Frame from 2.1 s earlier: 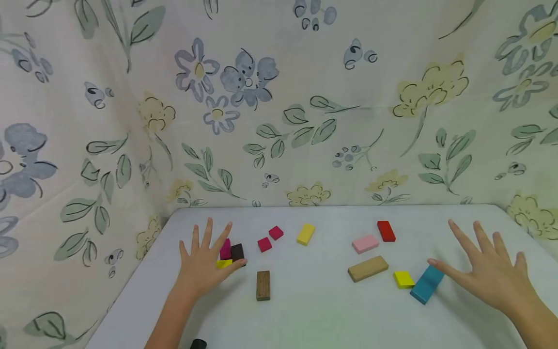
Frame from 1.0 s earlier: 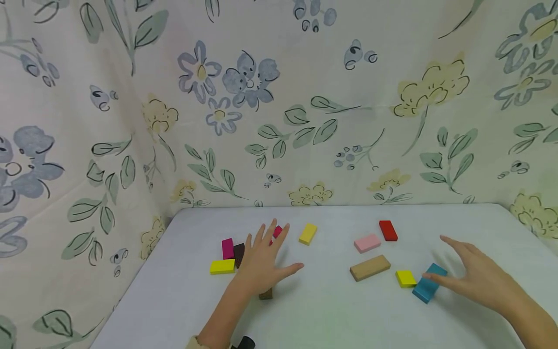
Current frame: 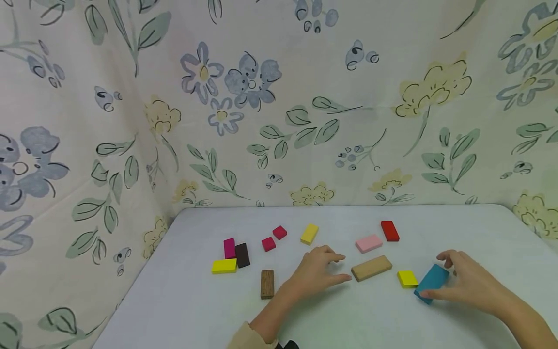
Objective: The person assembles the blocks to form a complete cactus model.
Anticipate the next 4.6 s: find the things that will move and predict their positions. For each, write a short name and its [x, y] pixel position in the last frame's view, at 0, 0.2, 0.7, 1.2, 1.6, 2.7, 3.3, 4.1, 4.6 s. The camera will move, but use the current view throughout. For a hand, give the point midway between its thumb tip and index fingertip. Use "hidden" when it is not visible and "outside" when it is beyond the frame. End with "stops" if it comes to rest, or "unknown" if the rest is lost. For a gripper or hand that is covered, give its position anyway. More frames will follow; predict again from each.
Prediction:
long light wooden block: [371, 268] [371, 268] [372, 268] [373, 272] [373, 273] [361, 279] [339, 290] [333, 321] [333, 325]
blue rectangular block: [432, 283] [431, 283] [432, 282] [429, 281] [429, 281] [433, 278] [423, 271] [393, 260] [369, 257]
left hand: [349, 270] [354, 272] [364, 276] [374, 276] [375, 274] [365, 279] [342, 293] [336, 326] [334, 329]
right hand: [434, 276] [434, 278] [433, 280] [430, 279] [431, 278] [438, 276] [427, 271] [396, 263] [371, 261]

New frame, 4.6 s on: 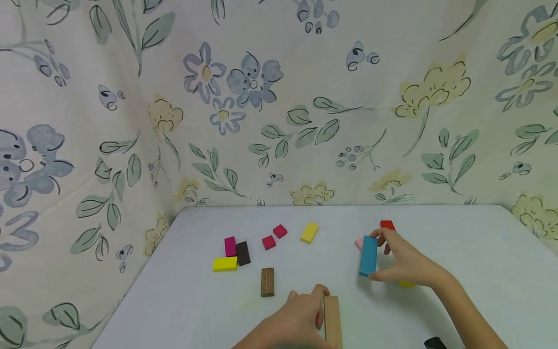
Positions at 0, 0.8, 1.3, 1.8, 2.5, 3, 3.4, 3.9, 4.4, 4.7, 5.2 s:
blue rectangular block: [368, 256] [346, 264] [340, 271] [340, 273] [340, 274] [333, 275] stops
right hand: [370, 259] [346, 266] [340, 273] [340, 276] [345, 275] [339, 276] [336, 276] [335, 276] [335, 277] [335, 277] [339, 272]

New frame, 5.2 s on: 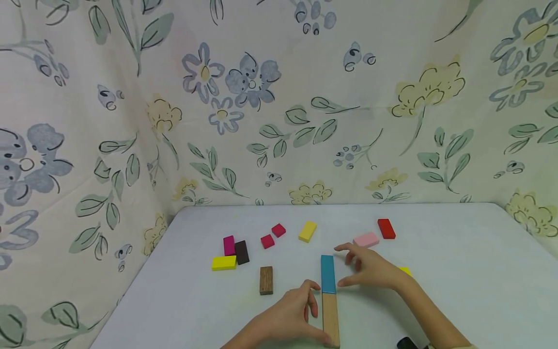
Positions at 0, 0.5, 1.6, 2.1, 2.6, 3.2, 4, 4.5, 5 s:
small yellow square block: [405, 270] [405, 270] [405, 270] [402, 273] [402, 273] [401, 270] [389, 256] [369, 243] [350, 239]
left hand: [327, 314] [325, 295] [332, 302] [332, 306] stops
right hand: [337, 269] [365, 243] [409, 255] [407, 272] [407, 275] [405, 272] [393, 259] [371, 248] [353, 243]

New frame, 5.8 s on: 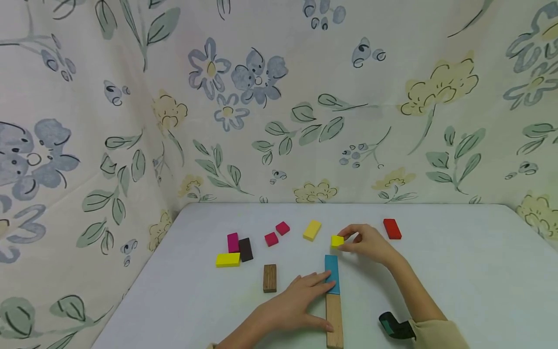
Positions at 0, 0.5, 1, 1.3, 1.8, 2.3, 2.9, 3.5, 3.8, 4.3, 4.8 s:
right hand: [339, 245] [337, 247] [336, 248] [335, 249] [335, 248] [333, 249] [333, 251] [334, 251] [334, 250] [346, 238] [363, 232]

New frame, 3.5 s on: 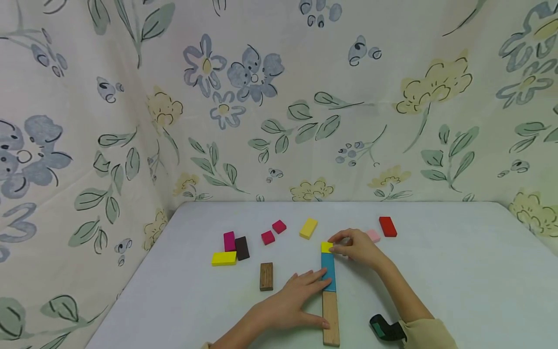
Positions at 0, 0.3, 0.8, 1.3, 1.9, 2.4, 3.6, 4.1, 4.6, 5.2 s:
light pink rectangular block: [373, 236] [373, 236] [373, 236] [373, 236] [367, 238] [365, 241] [362, 247] [359, 252] [354, 255] [349, 259]
right hand: [330, 249] [330, 248] [343, 236] [359, 230] [366, 238] [367, 241] [363, 249] [357, 253] [352, 258] [347, 261]

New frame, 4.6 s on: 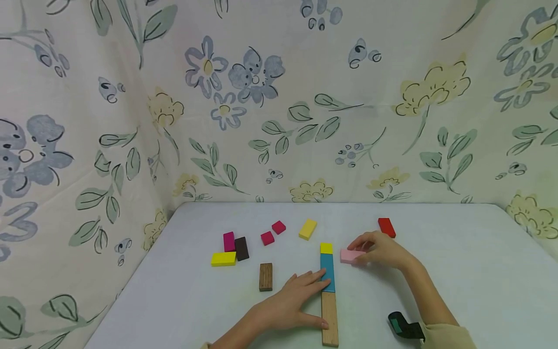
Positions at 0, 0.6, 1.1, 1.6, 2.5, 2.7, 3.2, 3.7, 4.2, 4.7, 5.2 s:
right hand: [351, 258] [347, 262] [345, 263] [345, 263] [344, 264] [344, 263] [345, 260] [354, 247] [366, 227] [381, 214] [387, 221]

